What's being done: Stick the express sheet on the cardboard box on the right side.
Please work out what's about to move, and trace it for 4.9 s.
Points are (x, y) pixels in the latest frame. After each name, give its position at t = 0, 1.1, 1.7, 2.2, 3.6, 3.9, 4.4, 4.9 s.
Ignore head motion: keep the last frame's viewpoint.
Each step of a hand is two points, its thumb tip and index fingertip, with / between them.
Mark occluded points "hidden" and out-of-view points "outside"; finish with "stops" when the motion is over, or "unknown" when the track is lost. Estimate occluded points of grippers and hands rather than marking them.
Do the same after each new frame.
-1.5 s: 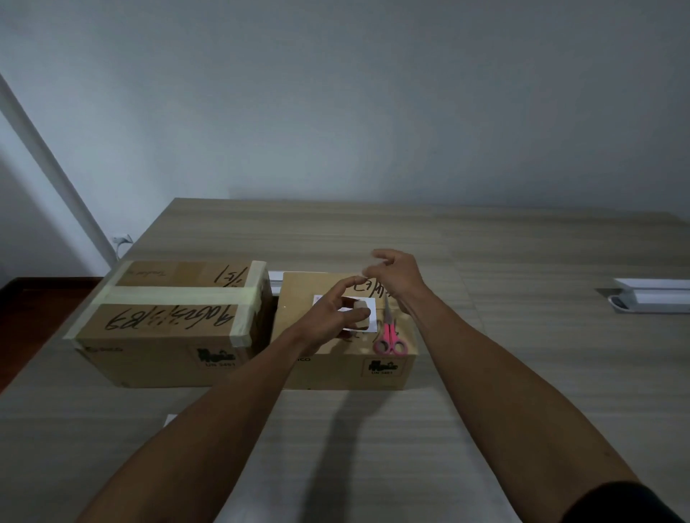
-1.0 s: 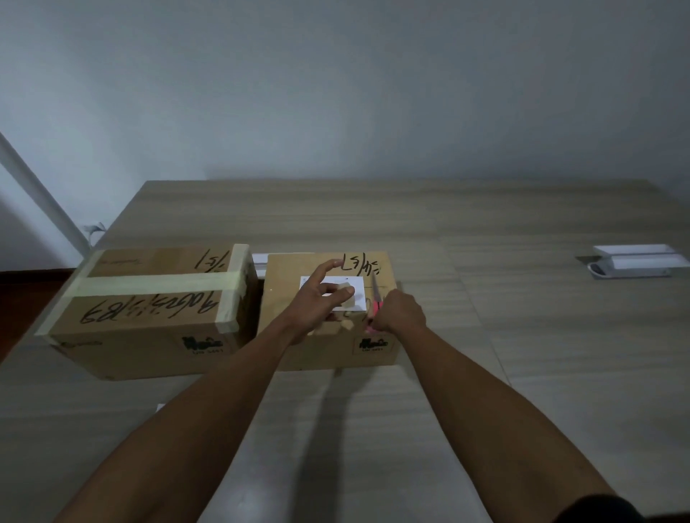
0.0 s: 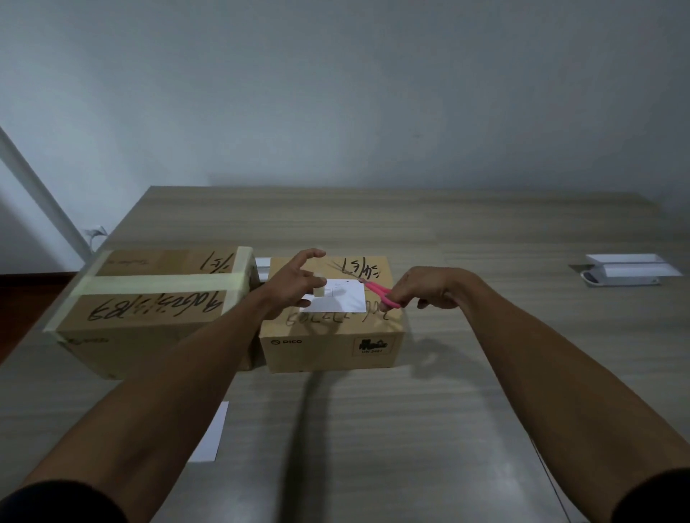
pink-handled scissors: (373, 288) (394, 296) (390, 305) stops
small roll of clear tape: (318, 287) (333, 301) (340, 311) (345, 309) (325, 294) (328, 297) (330, 302) (336, 304)
left hand: (323, 280)/(326, 255) (342, 298)/(335, 258) (349, 309)/(340, 266) (356, 311)/(355, 264) (351, 264)/(315, 251) (349, 254)/(322, 255) (351, 258)/(324, 258) (356, 277)/(335, 262)
right hand: (382, 307)/(383, 310) (385, 314)/(402, 311) (387, 329)/(397, 320) (367, 257)/(357, 248) (360, 258)/(360, 262) (361, 263)/(360, 267) (357, 274)/(367, 273) (359, 277)/(370, 272)

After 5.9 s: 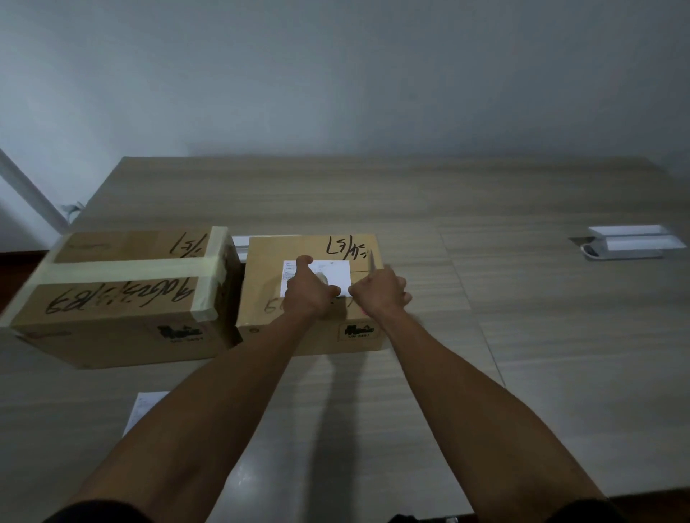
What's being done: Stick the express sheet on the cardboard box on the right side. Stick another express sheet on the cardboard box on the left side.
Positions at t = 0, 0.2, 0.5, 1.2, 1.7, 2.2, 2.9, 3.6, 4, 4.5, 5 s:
pink-handled scissors: (373, 267) (373, 267) (373, 267) (373, 267) (373, 267) (374, 285) (329, 306) (214, 397) (222, 424) (223, 429) (228, 444)
small roll of clear tape: (321, 280) (327, 281) (325, 280) (322, 281) (320, 282) (288, 291) (260, 323) (126, 405) (99, 437) (92, 455) (90, 456)
white express sheet: (143, 410) (143, 410) (143, 410) (143, 410) (143, 410) (143, 410) (143, 410) (143, 410) (143, 410) (143, 410) (149, 425)
left hand: (339, 290)/(312, 260) (342, 292)/(316, 261) (339, 291)/(313, 261) (338, 296)/(305, 258) (338, 290)/(310, 253) (297, 294)/(280, 267) (270, 333)/(254, 301) (127, 420)/(123, 386) (102, 450)/(98, 423) (96, 472)/(88, 443) (126, 446)/(135, 388)
right hand: (355, 289)/(364, 288) (359, 291)/(371, 285) (358, 292)/(372, 282) (351, 293)/(379, 277) (360, 286)/(378, 273) (370, 287)/(384, 287) (317, 318)/(331, 323) (197, 414)/(216, 415) (206, 439)/(216, 449) (206, 439)/(218, 434) (187, 443)/(198, 385)

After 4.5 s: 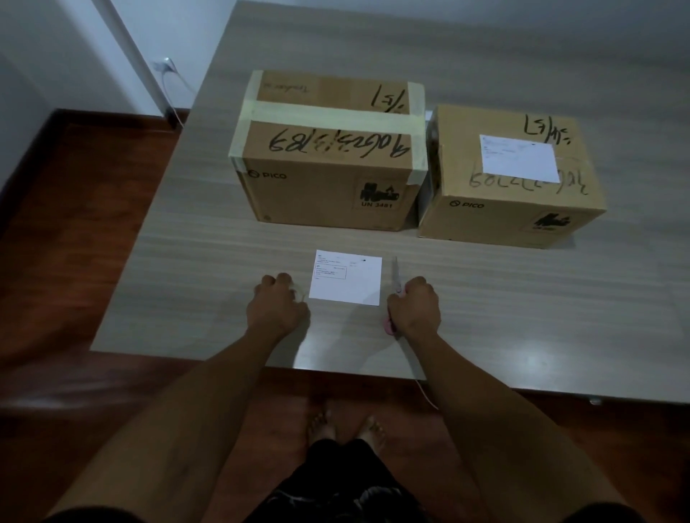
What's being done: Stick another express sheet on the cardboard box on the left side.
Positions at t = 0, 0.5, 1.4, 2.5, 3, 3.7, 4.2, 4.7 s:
white express sheet: (346, 278) (347, 276) (352, 231) (343, 114) (334, 118) (330, 115) (335, 118) (335, 118)
left hand: (305, 306)/(289, 283) (321, 292)/(320, 244) (321, 220)/(315, 205) (313, 116)/(305, 94) (300, 117)/(303, 105) (294, 125)/(291, 118) (281, 205)/(276, 199) (297, 293)/(289, 283)
right hand: (395, 297)/(402, 295) (373, 298)/(374, 252) (381, 223)/(381, 219) (378, 119)/(377, 104) (355, 122)/(359, 110) (367, 110)/(368, 109) (345, 191)/(347, 193) (338, 269)/(334, 265)

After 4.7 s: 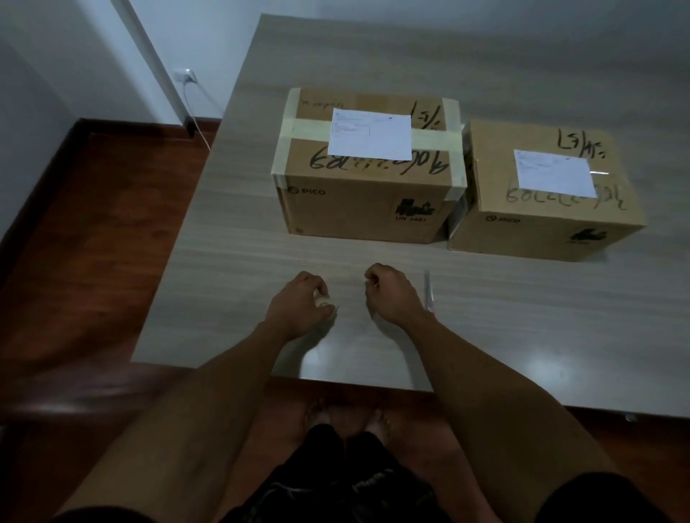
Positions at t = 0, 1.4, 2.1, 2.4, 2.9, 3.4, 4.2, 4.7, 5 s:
pink-handled scissors: (430, 305) (417, 213) (432, 141) (436, 159) (462, 157) stops
small roll of clear tape: (325, 305) (353, 219) (355, 138) (360, 124) (375, 112) (377, 123) (386, 125) (393, 135) (400, 137)
left hand: (334, 308)/(326, 297) (360, 233)/(352, 210) (364, 145)/(353, 137) (365, 128)/(357, 134) (382, 116)/(372, 120) (386, 121)/(376, 138) (394, 118)/(380, 147) (408, 119)/(393, 85) (415, 122)/(408, 77)
right hand: (373, 283)/(368, 279) (409, 228)/(408, 216) (437, 149)/(437, 154) (437, 121)/(435, 117) (395, 101)/(389, 98) (402, 103)/(399, 107) (416, 70)/(414, 74) (411, 70)/(407, 75) (414, 69)/(407, 74)

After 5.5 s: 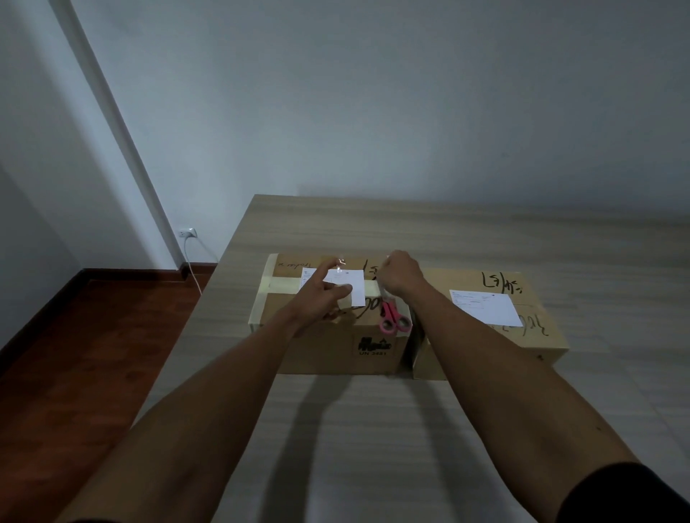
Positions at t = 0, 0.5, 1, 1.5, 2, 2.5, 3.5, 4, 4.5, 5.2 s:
pink-handled scissors: (389, 310) (386, 305) (383, 301) (382, 286) (382, 281) (376, 285) (391, 291) (385, 300) stops
small roll of clear tape: (343, 297) (342, 293) (334, 288) (335, 289) (327, 285) (330, 288) (340, 292) (359, 288) (362, 286) (320, 295)
left hand: (348, 289)/(345, 262) (349, 294)/(344, 260) (341, 292)/(338, 256) (338, 291)/(340, 263) (327, 284)/(329, 256) (335, 288)/(341, 258) (343, 295)/(341, 245) (361, 283)/(350, 236) (362, 278)/(359, 243) (327, 300)/(316, 267)
right hand: (385, 275)/(385, 275) (385, 331)/(394, 314) (387, 323)/(388, 304) (387, 306)/(391, 306) (384, 300)/(395, 291) (389, 308)/(386, 295) (392, 303)/(400, 301) (369, 256)/(361, 244) (348, 258)/(348, 232) (353, 264)/(360, 246)

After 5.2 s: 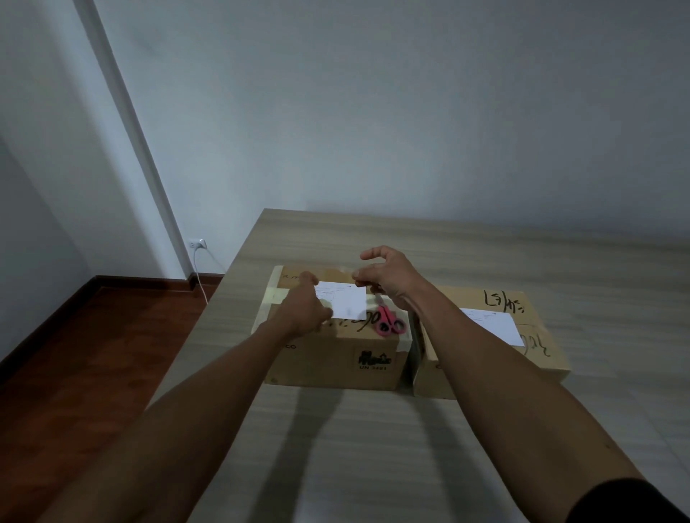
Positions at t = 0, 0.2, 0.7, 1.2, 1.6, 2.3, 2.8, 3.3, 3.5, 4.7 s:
small roll of clear tape: (322, 307) (305, 284) (300, 268) (277, 270) (271, 257) (272, 256) (272, 257) (264, 260) (264, 258) (361, 272)
left hand: (328, 312)/(319, 279) (319, 285)/(312, 273) (335, 279)/(335, 283) (310, 279)/(308, 281) (302, 277)/(286, 265) (303, 275)/(302, 274) (305, 276)/(303, 274) (298, 279)/(295, 274) (294, 279)/(292, 270) (360, 269)/(349, 271)
right hand: (355, 278)/(362, 261) (354, 282)/(359, 261) (351, 290)/(352, 275) (326, 285)/(332, 287) (318, 277)/(332, 270) (324, 282)/(330, 270) (320, 283)/(331, 274) (311, 281)/(329, 274) (324, 277)/(326, 271) (372, 251)/(371, 256)

